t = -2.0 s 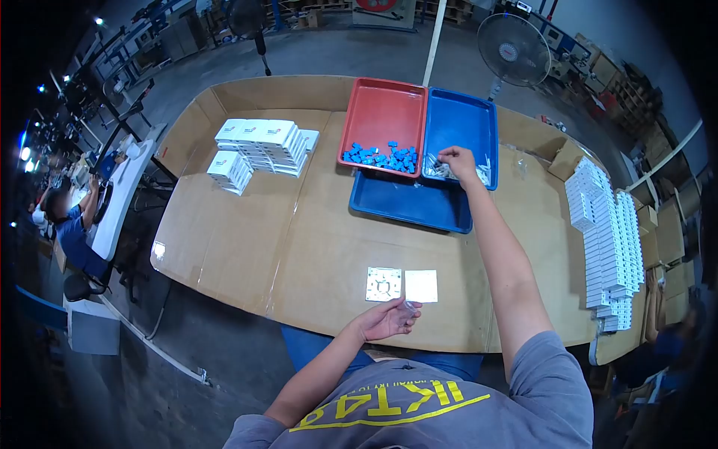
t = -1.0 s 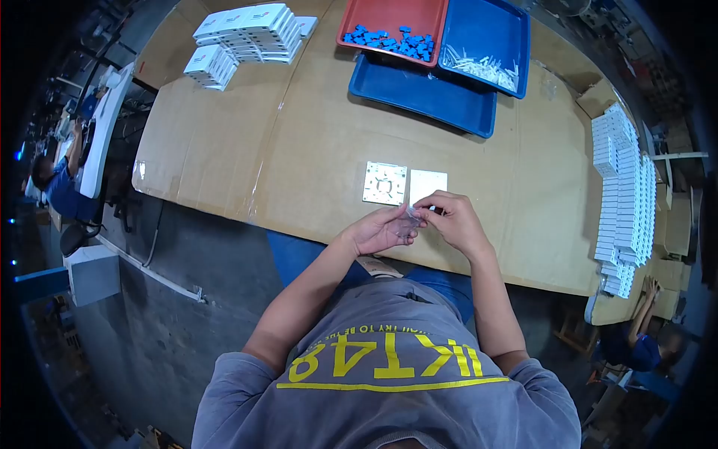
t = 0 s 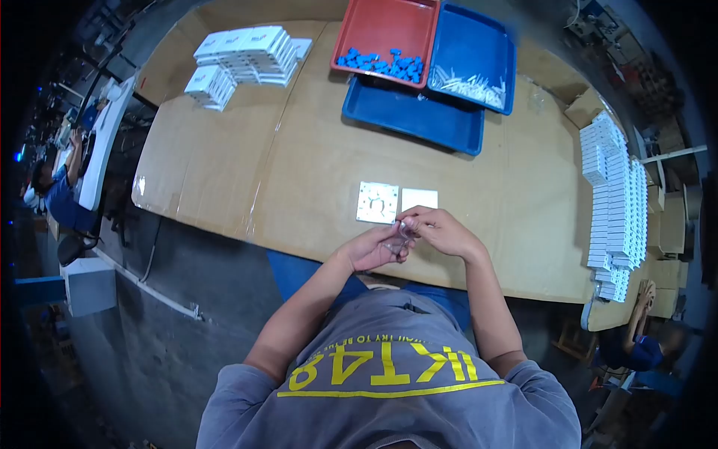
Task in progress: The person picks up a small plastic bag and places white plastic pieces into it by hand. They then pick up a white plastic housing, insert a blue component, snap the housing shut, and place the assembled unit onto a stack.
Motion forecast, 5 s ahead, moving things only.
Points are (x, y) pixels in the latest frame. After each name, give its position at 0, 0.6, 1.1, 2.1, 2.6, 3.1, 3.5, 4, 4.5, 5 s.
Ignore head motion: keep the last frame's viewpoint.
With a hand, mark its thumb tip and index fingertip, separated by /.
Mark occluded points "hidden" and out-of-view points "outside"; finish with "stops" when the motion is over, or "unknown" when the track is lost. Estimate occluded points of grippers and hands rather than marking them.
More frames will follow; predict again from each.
short white plastic piece: hidden hidden hidden (441, 162) (410, 228) (403, 226) (391, 242) stops
right hand: (406, 221)/(401, 227) (479, 81)/(475, 76) (476, 79)/(474, 76) (451, 165)/(448, 163) (414, 227)/(414, 222) (404, 226)/(399, 228) (400, 225)/(393, 230) (397, 227)/(393, 233) (448, 83)/(452, 83) (441, 80)/(442, 77)

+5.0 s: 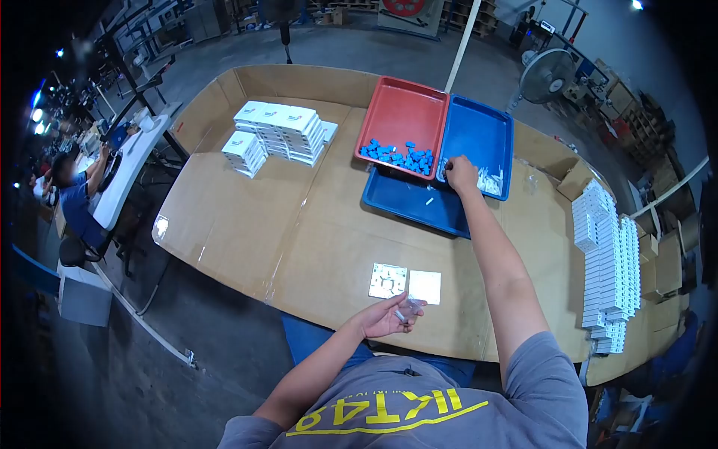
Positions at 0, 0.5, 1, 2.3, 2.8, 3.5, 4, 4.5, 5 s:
small clear plastic bag: (407, 310) (407, 309) (406, 308) (405, 308) (406, 310) (406, 308) (413, 296) (421, 300) (423, 296)
short white plastic piece: (401, 317) (400, 316) (399, 313) (400, 314) (400, 316) (401, 314) (408, 304) (416, 306) (416, 305)
short white plastic piece: (430, 201) (430, 201) (430, 201) (430, 201) (430, 201) (429, 197) (449, 264) (431, 288) (429, 282)
thin whitish plastic pin: hidden (462, 145) (434, 286) (409, 295) hidden hidden hidden hidden hidden
left hand: (403, 292)/(424, 304) (403, 293)/(424, 303) (401, 293)/(422, 303) (400, 296)/(414, 301) (401, 295)/(421, 304) (402, 293)/(423, 303) (404, 283)/(425, 287) (416, 285)/(434, 291) (417, 284)/(432, 288)
right hand: (448, 172)/(448, 168) (462, 148)/(460, 149) (436, 283)/(435, 280) (408, 297)/(405, 300) (435, 243)/(433, 243) (433, 199)/(433, 194) (454, 265)/(451, 260) (441, 290)/(439, 284) (433, 286)/(427, 291)

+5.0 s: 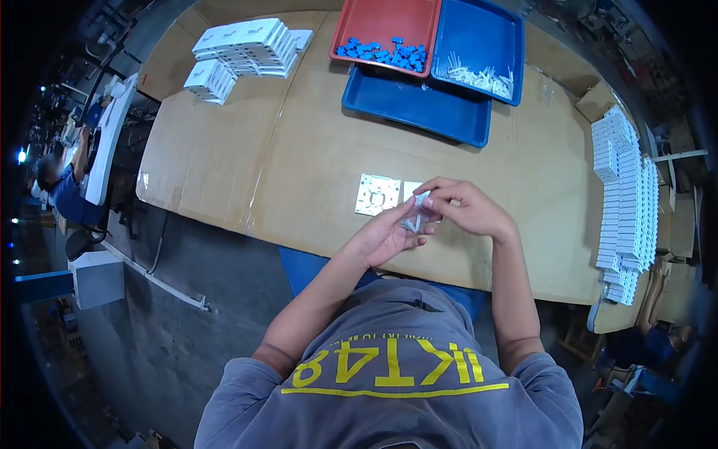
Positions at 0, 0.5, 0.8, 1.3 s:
small clear plastic bag: (416, 216) (409, 229) (405, 228) (396, 260)
left hand: (409, 199)/(428, 205) (405, 207)/(421, 211) (395, 208)/(421, 218) (395, 250)/(413, 246)
right hand: (428, 203)/(421, 209) (416, 211)/(407, 213) (470, 114)/(465, 112) (478, 79)/(475, 74)

